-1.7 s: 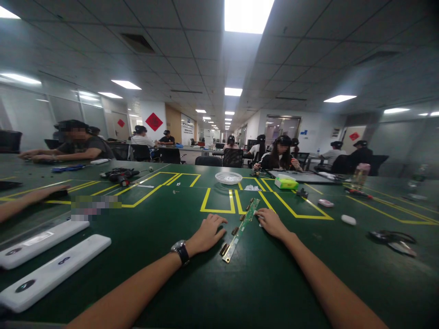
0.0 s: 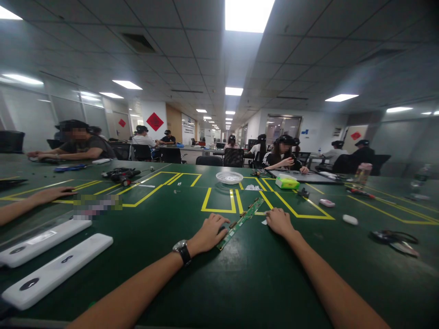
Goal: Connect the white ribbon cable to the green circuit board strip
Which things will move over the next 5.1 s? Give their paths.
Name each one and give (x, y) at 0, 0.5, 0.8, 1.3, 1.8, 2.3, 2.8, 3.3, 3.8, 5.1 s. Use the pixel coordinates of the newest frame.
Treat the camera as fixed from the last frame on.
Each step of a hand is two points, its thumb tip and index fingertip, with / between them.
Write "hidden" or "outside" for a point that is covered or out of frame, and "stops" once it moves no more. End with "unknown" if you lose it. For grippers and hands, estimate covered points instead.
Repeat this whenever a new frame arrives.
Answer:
green circuit board strip: (241, 221) (243, 223) (249, 230) (230, 226) (223, 240) (208, 235) (207, 238) (210, 241) stops
white ribbon cable: (265, 222) (279, 226) (279, 226) (279, 226) (279, 226) (266, 235) (253, 244) (229, 260) (238, 257) (238, 257)
left hand: (228, 230)/(231, 225) (236, 247)/(243, 243) (242, 252)/(252, 253) (225, 222)/(227, 213) (220, 220)/(221, 216) (219, 211)/(220, 212) (221, 210)/(220, 215) (223, 213)/(220, 217) (224, 215)/(223, 219) (224, 215)/(223, 220)
right hand: (268, 217)/(265, 216) (243, 218)/(246, 216) (242, 226)/(246, 219) (241, 233)/(234, 224) (236, 225)/(234, 219) (252, 221)/(255, 221) (245, 231)/(239, 223) (230, 229)/(233, 233) (230, 224)/(235, 231) (231, 224)/(235, 231)

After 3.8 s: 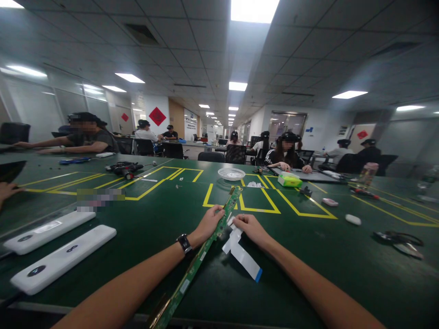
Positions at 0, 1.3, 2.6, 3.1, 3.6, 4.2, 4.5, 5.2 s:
green circuit board strip: (213, 238) (214, 237) (221, 237) (242, 215) (240, 212) (240, 211) (239, 212) (235, 211)
white ribbon cable: (240, 252) (239, 252) (252, 247) (270, 227) (254, 220) stops
left hand: (226, 210)/(225, 214) (226, 211)/(225, 215) (231, 214)/(234, 219) (214, 201)/(215, 197) (223, 213)/(227, 208) (225, 216)/(229, 211) (226, 219)/(230, 214) (226, 223)/(230, 216)
right hand: (232, 220)/(236, 227) (233, 220)/(237, 227) (234, 219)/(237, 228) (266, 206)/(265, 210) (256, 216)/(256, 213) stops

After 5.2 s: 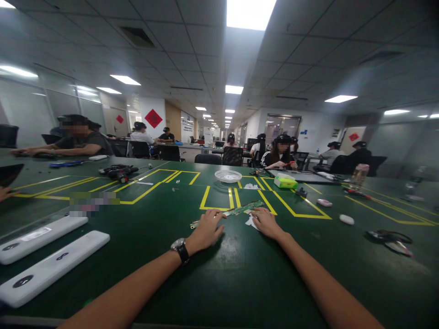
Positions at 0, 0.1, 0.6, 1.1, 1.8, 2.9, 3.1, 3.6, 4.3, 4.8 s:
green circuit board strip: (232, 213) (232, 212) (235, 214) (251, 235) (228, 243) (217, 245) (211, 246) (212, 247) stops
white ribbon cable: (251, 222) (253, 220) (260, 217) (272, 224) (272, 224) (245, 249) (239, 259) (241, 260) (245, 257) (247, 260)
left hand: (223, 226)/(227, 219) (223, 226)/(227, 219) (224, 230)/(226, 222) (243, 252)/(252, 243) (222, 219)/(224, 217) (219, 210)/(212, 201) (218, 209)/(216, 203) (221, 212)/(220, 205) (222, 214)/(222, 205) (224, 217)/(225, 206)
right hand: (255, 218)/(252, 214) (257, 216)/(255, 214) (263, 211)/(263, 206) (244, 225)/(247, 221) (226, 234)/(222, 228) (236, 227)/(232, 220) (227, 231)/(229, 232) (225, 229)/(231, 235) stops

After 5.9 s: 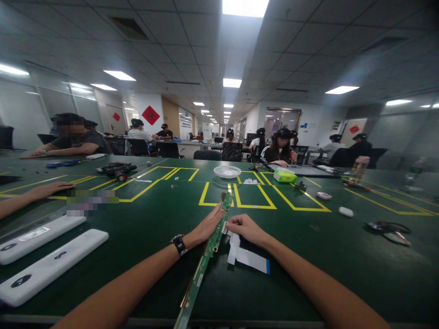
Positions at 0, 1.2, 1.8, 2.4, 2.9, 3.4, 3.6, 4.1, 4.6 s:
green circuit board strip: (213, 242) (239, 210) (238, 209) (232, 220) (234, 217) (237, 211) (235, 210) (236, 211) (250, 231)
white ribbon cable: (246, 256) (255, 216) (255, 215) (250, 221) (253, 218) (254, 216) (253, 217) (260, 213) (273, 221)
left hand: (223, 209)/(226, 202) (212, 200)/(217, 194) (218, 206)/(222, 201) (221, 210)/(225, 207) (221, 212)/(226, 204) (223, 215)/(227, 206) (223, 215)/(227, 208) (224, 227)/(228, 224) (238, 242)/(248, 239)
right hand: (226, 226)/(229, 233) (257, 211)/(255, 209) (256, 211)/(254, 209) (252, 214)/(247, 210) (254, 213)/(250, 210) (255, 212)/(253, 209) (255, 212)/(252, 210) (258, 205)/(259, 201) (240, 220)/(242, 209)

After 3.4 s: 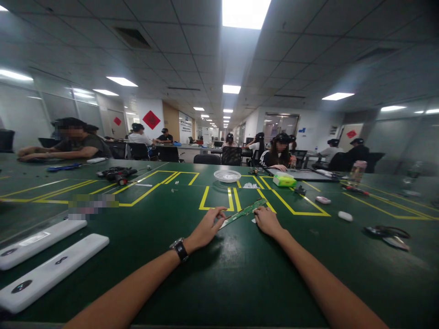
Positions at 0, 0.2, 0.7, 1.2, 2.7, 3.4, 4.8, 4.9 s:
green circuit board strip: (237, 216) (236, 214) (236, 216) (250, 236) (218, 242) (216, 245) (212, 244) (212, 244)
white ribbon cable: (254, 220) (253, 222) (260, 217) (273, 225) (246, 229) (250, 245) (238, 254) (238, 254)
left hand: (224, 219)/(228, 210) (224, 220)/(228, 212) (225, 231)/(228, 228) (238, 247)/(248, 244) (220, 216)/(218, 208) (218, 213)/(220, 211) stops
right hand: (255, 216)/(253, 214) (255, 216)/(252, 215) (258, 209)/(258, 206) (241, 225)/(242, 213) (244, 221)/(243, 220) (237, 225)/(239, 223) (225, 226)/(230, 235) (224, 226)/(230, 235)

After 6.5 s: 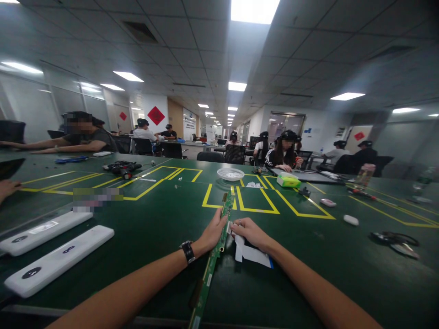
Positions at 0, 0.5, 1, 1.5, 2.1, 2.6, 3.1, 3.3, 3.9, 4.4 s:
green circuit board strip: (219, 243) (219, 241) (242, 217) (238, 212) (243, 208) (243, 209) (241, 211) (240, 212) (242, 211) (250, 222)
white ribbon cable: (250, 252) (250, 249) (270, 230) (260, 227) (260, 219) (263, 221) (261, 223) (259, 221) (261, 223) (283, 216)
left hand: (228, 214)/(230, 211) (226, 210)/(233, 210) (209, 198)/(211, 195) (232, 223)/(237, 217) (241, 246)/(251, 243) (239, 241)/(247, 238) (239, 241)/(246, 237) (238, 242)/(246, 239) (234, 234)/(239, 227) (240, 243)/(247, 240)
right hand: (230, 226)/(235, 236) (232, 223)/(235, 231) (263, 207)/(264, 214) (256, 216)/(256, 214) (263, 213)/(261, 212) (263, 214)/(260, 212) (262, 215)/(258, 213) (262, 214)/(259, 212) (263, 215)/(259, 213) (258, 211)/(260, 210)

